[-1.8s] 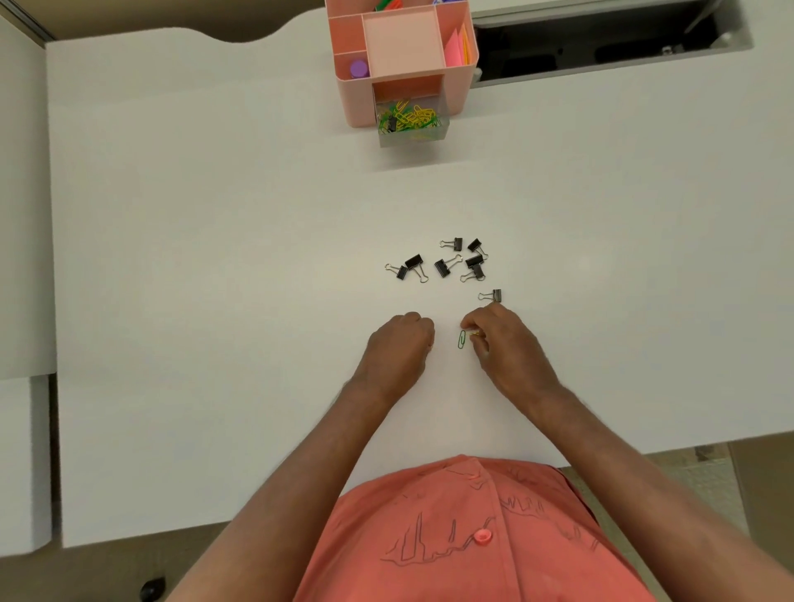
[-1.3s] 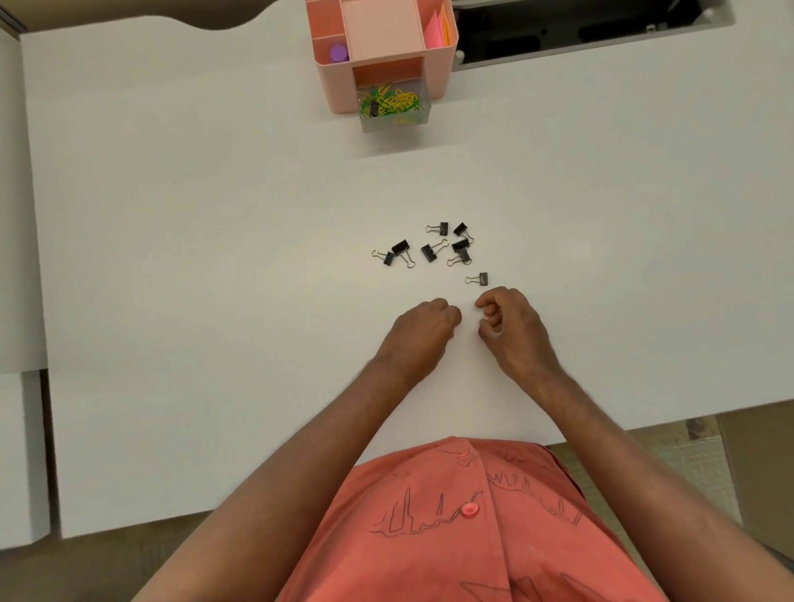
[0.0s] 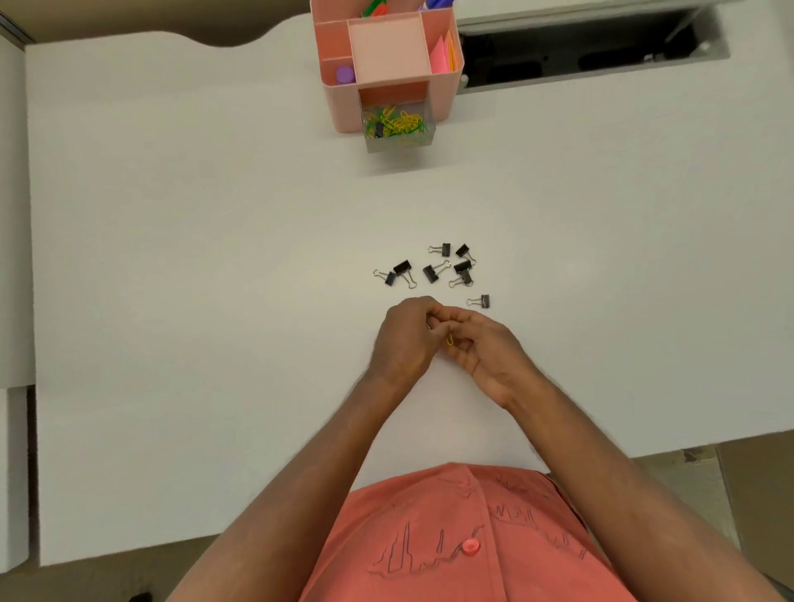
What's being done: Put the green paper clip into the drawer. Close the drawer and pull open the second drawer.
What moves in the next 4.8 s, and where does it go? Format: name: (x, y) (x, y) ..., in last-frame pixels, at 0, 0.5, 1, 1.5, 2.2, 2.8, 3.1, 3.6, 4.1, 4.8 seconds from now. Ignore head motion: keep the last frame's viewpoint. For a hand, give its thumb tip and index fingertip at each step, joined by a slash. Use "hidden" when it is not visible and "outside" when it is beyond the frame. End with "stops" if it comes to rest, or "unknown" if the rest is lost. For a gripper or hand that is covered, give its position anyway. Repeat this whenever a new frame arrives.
yellow paper clip: (449, 339) (428, 145) hidden hidden hidden hidden hidden hidden hidden hidden
clear drawer of colored paper clips: (398, 128) (398, 128) (389, 130) (387, 131) (395, 126) (399, 124) (399, 125) (398, 123) (393, 95) (392, 94)
black binder clip: (378, 129) (378, 129) (378, 129) (387, 117) (403, 95) (434, 256) stops
left hand: (448, 323)/(449, 320) (366, 164)/(367, 170) (366, 129)/(366, 143) (367, 128)/(367, 140) (376, 128)/(365, 109) (377, 128)/(359, 111) (377, 128)/(358, 115) (334, 69)/(321, 77) (335, 73)/(320, 69) (389, 242)/(365, 214)
right hand: (449, 332)/(436, 315) (430, 148)/(418, 132) (402, 117)/(389, 114) (379, 123)/(381, 115) (399, 102)/(394, 96) (435, 262)/(436, 256) (429, 251)/(430, 248) (438, 105)/(403, 135) (425, 61)/(395, 91) (465, 266)/(485, 227)

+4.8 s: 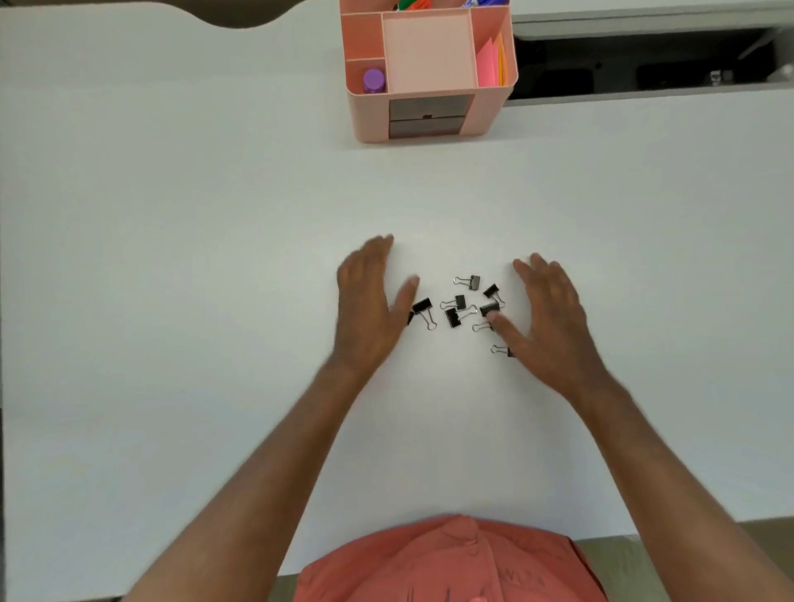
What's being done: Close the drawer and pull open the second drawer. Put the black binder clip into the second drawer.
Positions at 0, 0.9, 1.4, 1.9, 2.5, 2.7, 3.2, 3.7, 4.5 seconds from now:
translucent gray drawer: (426, 127) (426, 127) (426, 126) (428, 154) (427, 166) stops
black binder clip: (422, 307) (428, 307) (427, 306) (427, 306) (427, 306) (432, 305) (422, 319) (420, 330) (412, 326)
black binder clip: (474, 283) (455, 285) (454, 284) (454, 284) (454, 284) (454, 290) stops
black binder clip: (491, 292) (491, 292) (491, 292) (491, 292) (477, 308) (478, 342) (493, 370) (499, 382) (486, 326)
black binder clip: (489, 309) (465, 316) (469, 310) (469, 310) (470, 312) (476, 322) (479, 335) (481, 339) hidden
black binder clip: (509, 351) (470, 340) (477, 339) (477, 339) (477, 339) (477, 339) (491, 341) (480, 356) (480, 353)
left hand: (411, 280)/(385, 243) (425, 319)/(407, 266) (372, 82)/(349, 104) (367, 83)/(356, 97) (427, 316)/(403, 270) (433, 353)/(424, 302) (422, 346)/(419, 322) (428, 352)/(418, 330) (418, 338)/(419, 319)
right hand: (495, 314)/(520, 268) (473, 282)/(479, 245) (432, 187)/(437, 115) (430, 221)/(432, 163) (478, 323)/(467, 267) (473, 348)/(470, 284) (472, 354)/(472, 325) (475, 349)/(489, 335) (495, 295)/(486, 285)

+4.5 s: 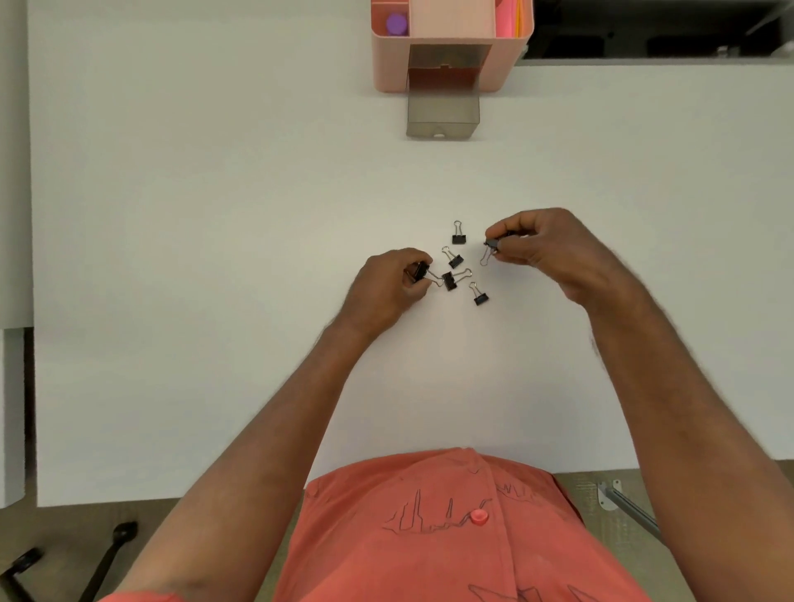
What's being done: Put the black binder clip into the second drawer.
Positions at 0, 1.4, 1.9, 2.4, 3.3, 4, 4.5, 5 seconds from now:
black binder clip: (449, 282) (449, 282) (449, 282) (459, 274) (465, 274) (454, 95) hidden hidden
black binder clip: (459, 238) (459, 238) (462, 238) (440, 262) (443, 264) (432, 253) (422, 126) (439, 77)
black binder clip: (480, 298) (480, 298) (474, 297) (451, 300) (480, 277) hidden hidden hidden
black binder clip: (455, 261) (455, 261) (455, 261) (455, 257) hidden (429, 269) (428, 138) hidden
left hand: (425, 280)/(427, 263) (423, 113)/(439, 87) (447, 302)/(462, 231) (437, 273)/(443, 265) (443, 273)/(442, 259) (436, 260)/(426, 256) (417, 135)/(418, 124) (424, 75)/(427, 64)
right hand: (499, 240)/(491, 229) (523, 254)/(514, 244) (444, 309)/(479, 250) (448, 285)/(459, 262) (474, 288)/(462, 270) (463, 101)/(445, 90) (491, 113)/(475, 101) (478, 170)/(473, 157)

